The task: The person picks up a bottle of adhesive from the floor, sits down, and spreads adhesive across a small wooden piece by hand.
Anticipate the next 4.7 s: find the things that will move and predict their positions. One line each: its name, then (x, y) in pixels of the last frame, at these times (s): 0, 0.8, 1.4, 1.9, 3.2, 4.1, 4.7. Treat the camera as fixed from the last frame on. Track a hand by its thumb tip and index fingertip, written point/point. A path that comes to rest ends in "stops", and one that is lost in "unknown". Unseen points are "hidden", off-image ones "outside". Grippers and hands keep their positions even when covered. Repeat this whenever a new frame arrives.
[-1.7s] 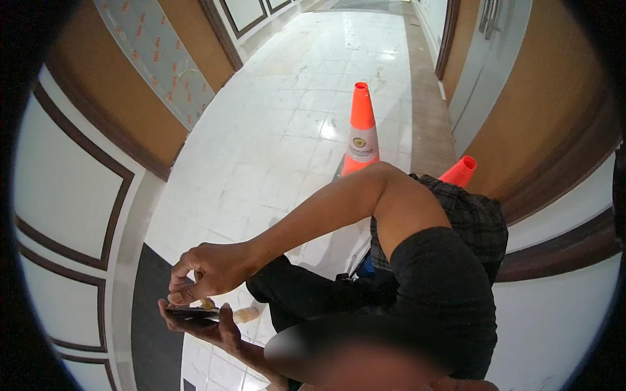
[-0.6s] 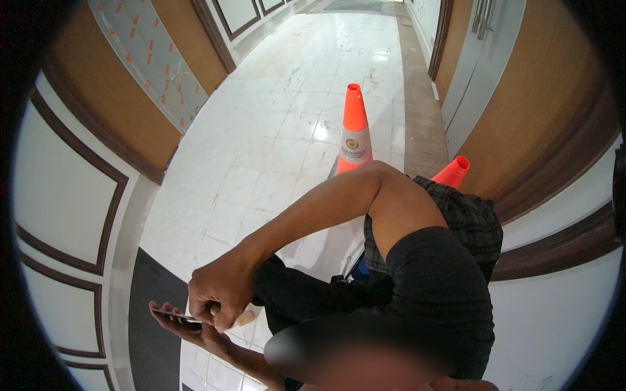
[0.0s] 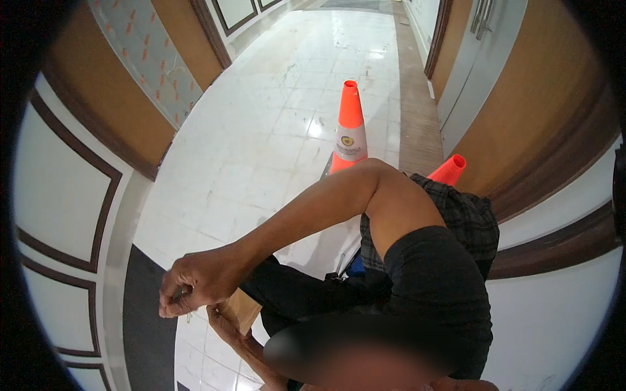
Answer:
small wood-grain plank piece: (238, 309) (233, 316) (227, 319) (210, 319) (230, 332) (228, 327) (246, 317)
left hand: (207, 302)/(211, 290) (204, 310)/(199, 299) (177, 324)/(185, 302) (168, 330)/(162, 313) (184, 343)/(184, 316) (182, 332)/(183, 310) (198, 317)/(196, 298)
right hand: (179, 320)/(176, 318) (197, 329)/(196, 317) (210, 332)/(199, 312) (207, 337)/(174, 317) (229, 345)/(202, 339) (191, 315)/(164, 319) (213, 322)/(182, 325)

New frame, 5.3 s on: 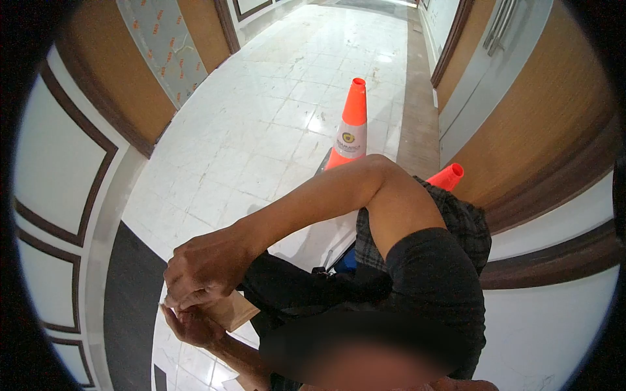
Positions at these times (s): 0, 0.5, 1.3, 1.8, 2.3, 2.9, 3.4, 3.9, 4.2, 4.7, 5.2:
small wood-grain plank piece: (225, 308) (212, 303) (199, 353) (266, 351) (263, 345) (255, 344) (256, 344) (253, 347) (231, 321) (212, 293) (216, 277)
small yellowish lump: hidden hidden hidden (115, 293) (60, 245) (131, 236) (217, 152) hidden hidden hidden hidden
left hand: (170, 312)/(172, 289) (174, 293)/(172, 276) (174, 343)/(180, 341) (245, 348)/(254, 352) (242, 342)/(248, 343) (236, 342)/(244, 342) (237, 344)/(243, 344) (235, 347)/(238, 342) (211, 324)/(216, 321) (195, 300)/(202, 301) (190, 311)/(198, 308)
right hand: (193, 310)/(179, 307) (159, 290)/(152, 286) (150, 250)/(153, 239) (108, 303)/(88, 274) (51, 253)/(46, 229) (111, 221)/(102, 207) (211, 144)/(202, 128) (270, 165)/(280, 172) (216, 203)/(219, 210) (219, 281)/(220, 283) (217, 260)/(216, 265)

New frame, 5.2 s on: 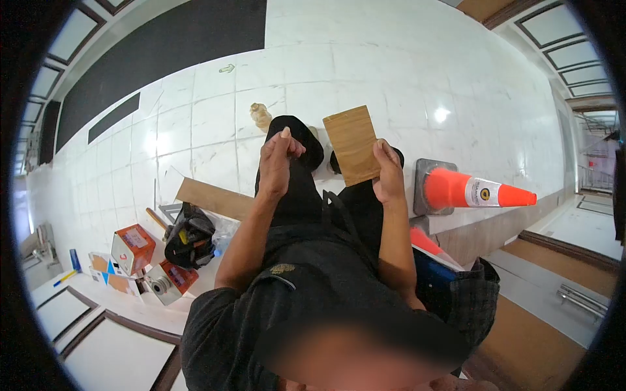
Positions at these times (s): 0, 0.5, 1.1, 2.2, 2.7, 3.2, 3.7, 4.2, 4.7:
small wood-grain plank piece: (353, 146) (349, 156) (354, 156) (391, 171) (389, 157) (377, 153) (361, 166) (347, 166) (345, 174)
left hand: (285, 133)/(296, 141) (323, 142)/(315, 129) (301, 110)/(314, 127) (332, 131)/(332, 128) (332, 116)/(335, 131) (343, 145)/(351, 128) (361, 164)/(358, 149) (350, 175)/(347, 155) (353, 173)/(349, 151)
right hand: (378, 142)/(368, 141) (371, 156)/(367, 163) (378, 155)/(374, 161) (411, 165)/(397, 171) (407, 164)/(394, 161) (389, 160)/(379, 150) (365, 160)/(384, 129) (376, 153)/(382, 139) (360, 138)/(363, 138)

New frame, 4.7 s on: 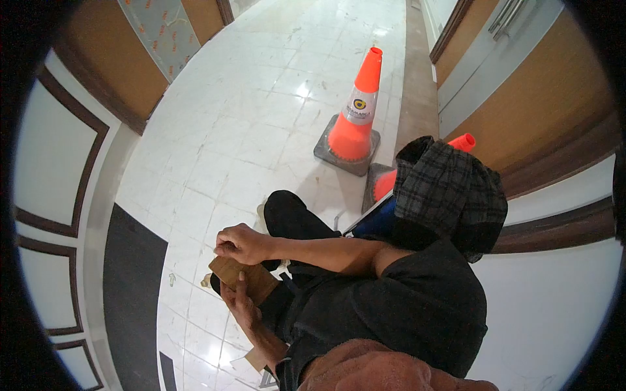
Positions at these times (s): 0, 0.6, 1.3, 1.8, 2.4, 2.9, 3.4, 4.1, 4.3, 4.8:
small wood-grain plank piece: (243, 278) (243, 278) (243, 274) (241, 290) (241, 294) (227, 309) (228, 311) (220, 308) (220, 299) (206, 286)
left hand: (240, 275)/(230, 264) (241, 276)/(230, 267) (240, 277)/(225, 269) (229, 288)/(231, 274) (231, 293)/(227, 271) (217, 308)/(224, 273) (216, 309)/(225, 274) (205, 304)/(213, 277) (201, 299)/(212, 285) (198, 288)/(193, 281)
right hand: (218, 257)/(222, 251) (212, 254)/(224, 250) (214, 213)/(231, 223) (222, 274)/(223, 276) (218, 257)/(231, 260) (224, 279)/(224, 276) (226, 276)/(228, 272) (213, 240)/(229, 244) (218, 228)/(229, 241) (217, 242)/(227, 254)

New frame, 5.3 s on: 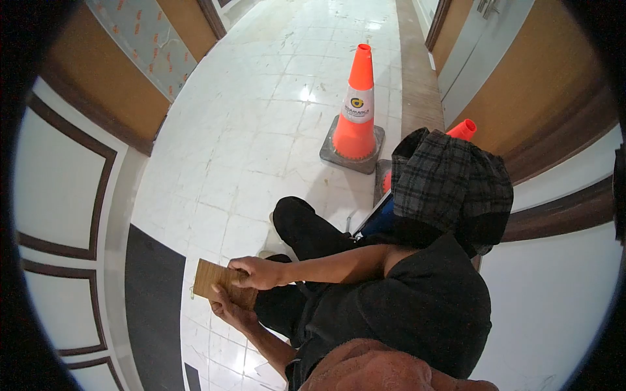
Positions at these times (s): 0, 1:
small wood-grain plank piece: (226, 285) (225, 259)
left hand: (216, 285)/(216, 281) (215, 298)/(226, 294)
right hand: (230, 284)/(228, 276) (231, 247)/(231, 255)

